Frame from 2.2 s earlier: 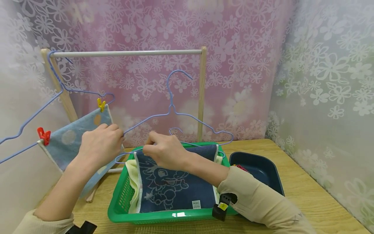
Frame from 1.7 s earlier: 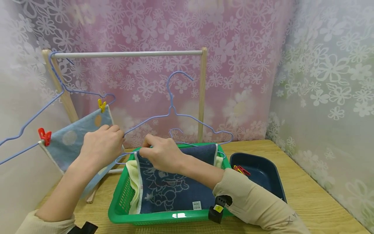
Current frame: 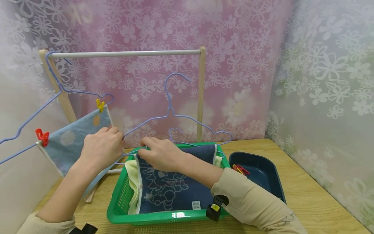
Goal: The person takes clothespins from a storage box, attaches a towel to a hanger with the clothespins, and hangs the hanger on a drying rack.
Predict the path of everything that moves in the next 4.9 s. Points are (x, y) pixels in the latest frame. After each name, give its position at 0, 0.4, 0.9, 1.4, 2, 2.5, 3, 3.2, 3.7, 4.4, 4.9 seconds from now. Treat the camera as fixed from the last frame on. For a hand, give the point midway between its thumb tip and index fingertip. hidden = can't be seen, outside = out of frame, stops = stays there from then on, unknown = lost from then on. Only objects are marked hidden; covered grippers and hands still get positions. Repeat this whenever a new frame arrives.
right hand: (147, 155) (147, 154) (158, 153) (178, 143) (205, 142) (225, 146) (236, 156) (239, 159) (242, 161) (238, 168) (237, 171)

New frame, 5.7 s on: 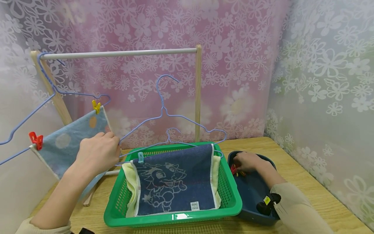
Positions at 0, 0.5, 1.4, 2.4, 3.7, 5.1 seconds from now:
red clothespin: (234, 169) (235, 166) hidden (237, 149) (239, 141) (214, 146)
right hand: (239, 169) (241, 166) (235, 155) (239, 147) (242, 143) (221, 148)

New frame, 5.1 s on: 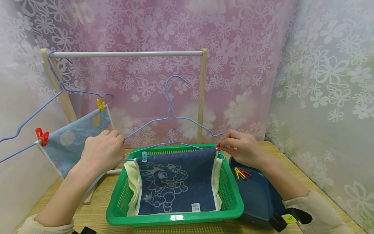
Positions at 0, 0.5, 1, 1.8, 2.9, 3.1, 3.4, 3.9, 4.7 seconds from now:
blue wire hanger: (171, 116) (172, 116) (174, 117) (172, 117) (172, 118) (172, 117) (171, 114) (164, 108) (145, 93)
navy cartoon dragon towel: (176, 181) (176, 182) (176, 182) (176, 182) (176, 182) (175, 182) (175, 181) (173, 178) (161, 169)
light blue clothespin: (144, 157) (145, 157) (146, 154) (145, 154) (144, 154) (145, 154) (143, 153) (138, 149) (120, 141)
red clothespin: (219, 148) (214, 150) (213, 151) (213, 153) (212, 150) (212, 148) (211, 145) (209, 139) (194, 124)
left hand: (124, 146) (124, 146) (123, 145) (123, 145) (123, 145) (123, 144) (122, 144) (114, 140) (91, 134)
right hand: (224, 150) (218, 152) (217, 152) (217, 153) (215, 154) (215, 152) (219, 146) (231, 131) (218, 122)

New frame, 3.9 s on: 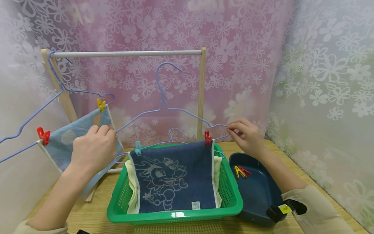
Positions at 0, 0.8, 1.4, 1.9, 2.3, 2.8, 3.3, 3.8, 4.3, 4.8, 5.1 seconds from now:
blue wire hanger: (164, 107) (144, 93) (128, 85) (118, 76) (112, 75) (105, 76) (98, 78) (92, 79) stops
navy cartoon dragon towel: (173, 177) (162, 168) (150, 162) (141, 154) (137, 151) (130, 149) (119, 147) (111, 145) (106, 144) stops
light blue clothespin: (138, 148) (120, 140) (107, 133) (99, 125) (97, 123) (89, 122) (80, 122) (72, 121) (67, 120) stops
red clothespin: (208, 138) (193, 123) (178, 113) (165, 105) (157, 102) (145, 102) (134, 103) (124, 103) (118, 102) (114, 102) (115, 102)
left hand: (114, 139) (91, 134) (76, 126) (64, 124) (66, 119) (62, 117) (54, 117) (48, 118) (44, 118) (42, 115) (45, 116)
right hand: (230, 130) (217, 121) (204, 120) stops

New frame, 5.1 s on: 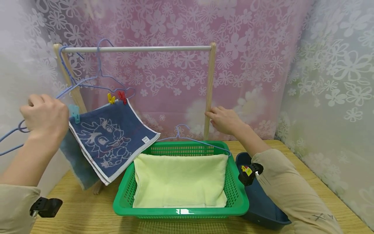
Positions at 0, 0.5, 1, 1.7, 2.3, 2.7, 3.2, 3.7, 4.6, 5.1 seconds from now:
blue wire hanger: (100, 75) (106, 82) (102, 83) stops
navy cartoon dragon towel: (110, 139) (115, 141) (115, 141) (115, 144) (117, 144) (114, 137) stops
light blue clothespin: (75, 114) (85, 121) (87, 126) (87, 128) (98, 129) (95, 128) (91, 128) stops
red clothespin: (123, 98) (129, 100) (129, 102) (141, 107) (132, 104) (140, 106) stops
left hand: (56, 110) (68, 118) (68, 124) (66, 124) (88, 113) (114, 109) (152, 125) (166, 130) (170, 140) (167, 139)
right hand: (212, 119) (212, 119) (212, 119) (212, 121) (216, 135) (224, 152) (230, 173) (231, 179) stops

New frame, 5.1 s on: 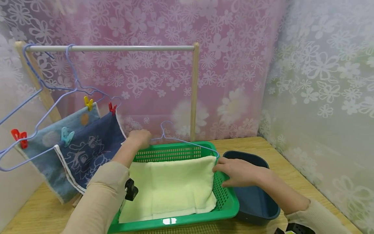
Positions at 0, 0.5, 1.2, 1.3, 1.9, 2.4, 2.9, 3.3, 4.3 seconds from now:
blue wire hanger: (164, 137) (161, 130) (159, 130) (157, 131) (161, 134) (158, 129) (149, 116) (148, 109) (154, 101)
pale yellow towel: (168, 188) (168, 187) (167, 187) (167, 187) (166, 188) (166, 186) (164, 169) (164, 161) (168, 156)
left hand: (153, 142) (147, 141) (134, 142) (132, 144) (132, 145) (130, 142) (121, 136) (118, 130) (123, 125)
right hand: (221, 180) (221, 180) (221, 180) (220, 179) (220, 180) (221, 176) (223, 174) (223, 173) (229, 159)

